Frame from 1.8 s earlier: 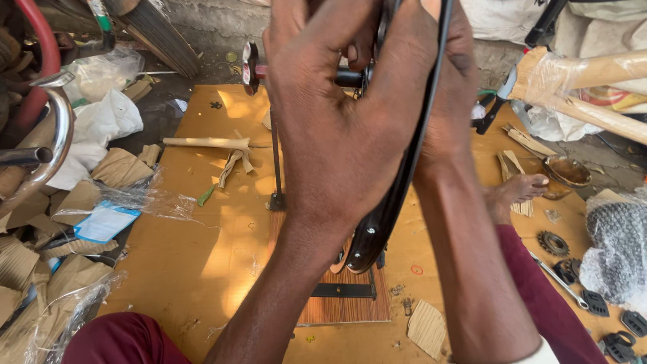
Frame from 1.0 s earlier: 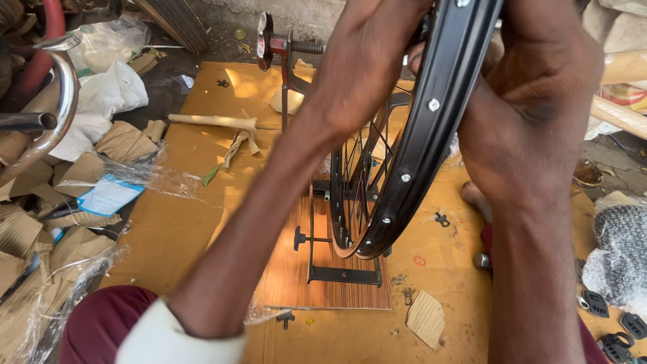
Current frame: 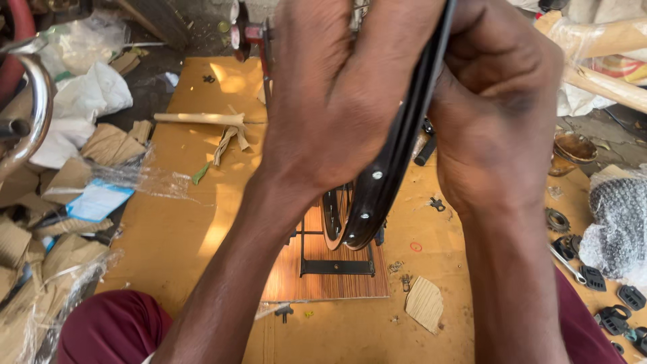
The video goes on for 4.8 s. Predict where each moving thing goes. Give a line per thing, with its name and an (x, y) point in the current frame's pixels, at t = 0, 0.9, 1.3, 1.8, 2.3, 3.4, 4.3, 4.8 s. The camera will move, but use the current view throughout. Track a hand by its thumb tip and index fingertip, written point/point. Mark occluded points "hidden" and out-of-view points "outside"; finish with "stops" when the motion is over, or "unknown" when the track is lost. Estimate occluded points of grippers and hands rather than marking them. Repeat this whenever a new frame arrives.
black spoked bicycle wheel: (394, 136) (345, 138) (350, 140) (351, 141) (351, 145) (341, 138) (330, 104) (317, 105)
round silver spoke wrench: (419, 137) (440, 240) (426, 245) (424, 247) (419, 250) (414, 254) (403, 235) (382, 200)
left hand: outside/(402, 51) (299, 216)/(306, 194) (347, 226)/(320, 209) (346, 225)/(323, 208) (350, 226)/(331, 209) (342, 244)/(329, 229) (336, 255)/(337, 236) (340, 239)/(336, 218)
right hand: (409, 46)/(413, 45) (432, 251)/(435, 224) (417, 256)/(420, 231) (415, 255)/(416, 234) (410, 258)/(412, 236) (404, 263)/(406, 242) (394, 256)/(409, 223) (373, 229)/(386, 178)

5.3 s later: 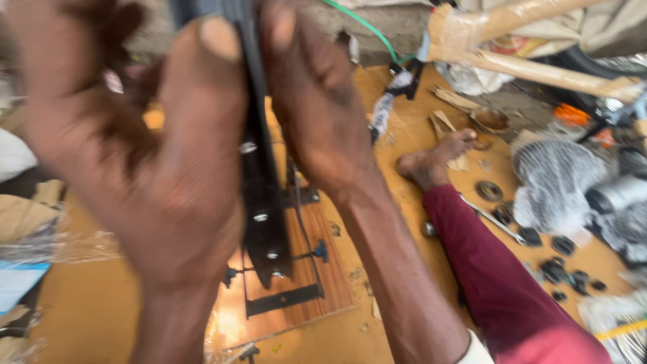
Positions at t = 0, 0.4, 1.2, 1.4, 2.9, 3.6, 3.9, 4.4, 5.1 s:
black spoked bicycle wheel: (251, 131) (273, 108) (261, 109) (273, 110) (283, 104) (254, 49) (259, 43) (249, 29) (249, 29)
round silver spoke wrench: hidden hidden hidden (240, 6) (254, 34) (259, 66) hidden hidden hidden
left hand: (185, 55)/(145, 21) (214, 4)/outside outside/(290, 73) outside/(235, 35) (265, 43)/outside (204, 49)/(291, 36) (242, 39)/(318, 91) (240, 163)/(258, 143) (284, 148)/(228, 90)
right hand: (267, 44)/(247, 35) (234, 19)/outside (237, 48)/(264, 5) (236, 13)/outside (309, 17)/(277, 12) (299, 70)/(286, 28) (293, 127)/(305, 97) (297, 120)/(302, 41) (304, 127)/(302, 64)

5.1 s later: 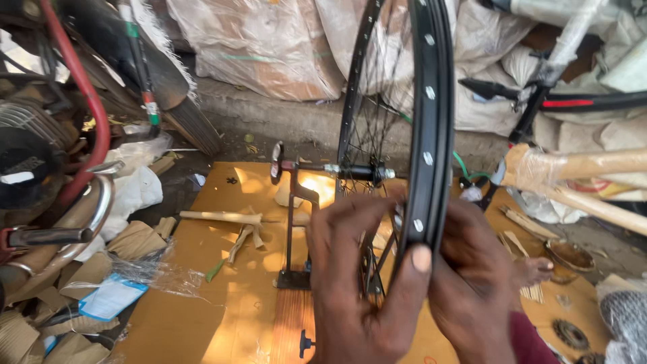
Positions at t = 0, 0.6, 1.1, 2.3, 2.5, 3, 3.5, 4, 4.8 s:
black spoked bicycle wheel: (399, 167) (408, 201) (405, 212) (404, 204) (406, 204) (404, 209) (406, 217) (414, 252) (409, 249)
round silver spoke wrench: hidden (397, 181) (396, 189) (394, 195) (400, 190) (393, 190) hidden hidden (448, 236)
left hand: (421, 255)/(387, 207) (384, 184)/(397, 162) (367, 164)/(416, 190) (372, 177)/(406, 183) (381, 181)/(417, 187) (354, 173)/(407, 182) (383, 167)/(404, 178) (434, 161)/(431, 154) (416, 241)/(394, 199)
right hand: (413, 233)/(422, 189) (409, 180)/(414, 167) (383, 196)/(404, 176) (383, 205)/(427, 194) (394, 229)/(404, 177) (376, 201)/(421, 185) (413, 213)/(429, 210) (417, 226)/(407, 188) (436, 260)/(447, 218)

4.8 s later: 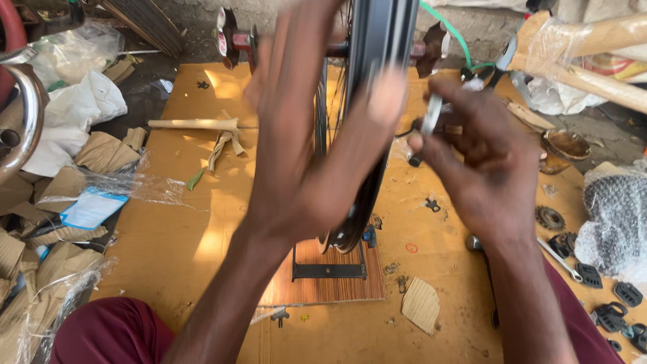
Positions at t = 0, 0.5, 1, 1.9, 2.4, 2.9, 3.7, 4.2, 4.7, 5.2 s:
black spoked bicycle wheel: (369, 111) (337, 125) (337, 133) (338, 136) (343, 138) (342, 135) (338, 133) (336, 128) (329, 117) (332, 101)
round silver spoke wrench: (432, 113) (428, 232) (410, 249) (404, 253) (403, 254) (400, 256) (401, 257) (400, 254) (401, 253) (393, 224)
left hand: (373, 95)/(351, 46) (256, 210)/(282, 194) (300, 240)/(300, 207) (338, 241)/(318, 223) (336, 242)/(317, 227) (336, 243)/(324, 235) (332, 248)/(316, 226) (330, 247)/(327, 236) (324, 247)/(327, 241) (298, 252)/(321, 229)
right hand: (416, 144)/(432, 91) (418, 253)/(424, 216) (404, 267)/(407, 234) (399, 270)/(401, 238) (398, 270)/(400, 240) (394, 273)/(396, 243) (395, 273)/(397, 243) (395, 271)/(402, 241) (397, 270)/(403, 245) (385, 246)/(400, 206)

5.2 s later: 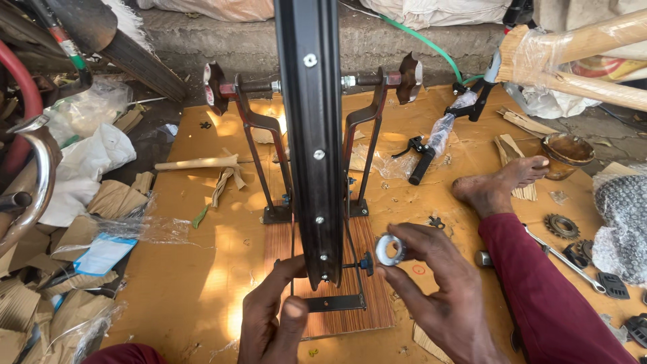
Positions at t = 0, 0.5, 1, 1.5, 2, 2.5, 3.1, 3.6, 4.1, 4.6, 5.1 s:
black spoked bicycle wheel: (315, 136) (303, 140) (327, 102) (323, 66) (325, 56) (329, 76) (341, 83) (333, 69) (327, 82) (329, 89) (327, 83)
round silver spoke wrench: (389, 250) (370, 254) (358, 205) (318, 98) (322, 108) hidden hidden hidden (321, 80) (318, 114) hidden
left hand: (290, 289)/(317, 260) (285, 272)/(313, 264) (333, 236)/(325, 203) (328, 113)/(258, 38) (266, 90)/(318, 59) (335, 76)/(356, 127) (362, 232)/(313, 167) (361, 173)/(282, 47) (288, 69)/(363, 74) (299, 83)/(304, 99) (367, 206)/(295, 118)
right hand: (383, 273)/(393, 232) (370, 274)/(380, 229) (354, 220)/(357, 173) (353, 74)/(313, 76) (315, 123)/(345, 84) (330, 154)/(344, 147) (368, 200)/(368, 170) (343, 138)/(339, 98) (356, 114)/(354, 79) (321, 141)/(339, 121) (364, 142)/(375, 91)

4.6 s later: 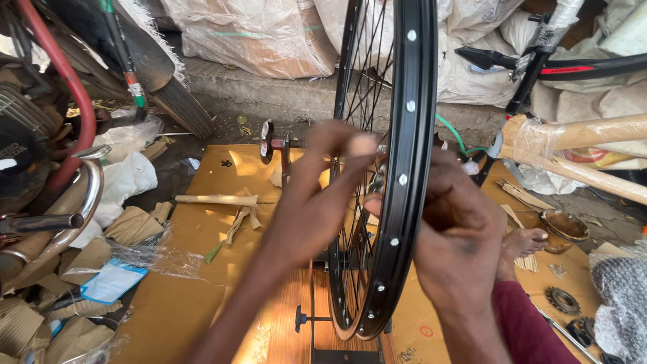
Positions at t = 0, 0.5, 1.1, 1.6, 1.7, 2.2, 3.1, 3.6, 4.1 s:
round silver spoke wrench: (377, 182) hidden hidden hidden hidden hidden (438, 150) (374, 174) (381, 146)
left hand: (362, 155)/(357, 164) (415, 265)/(365, 185) (426, 210)/(378, 118) (383, 108)/(421, 153) (371, 112)/(418, 150) (373, 121)/(415, 130) (373, 251)/(359, 199) (396, 175)/(382, 118) (364, 128)/(406, 148)
right hand: (376, 204)/(395, 190) (409, 208)/(423, 168) (382, 154)/(392, 140) (400, 167)/(407, 117) (387, 162)/(404, 123) (379, 182)/(384, 122) (410, 173)/(428, 157) (400, 162)/(388, 167) (391, 172)/(395, 128)

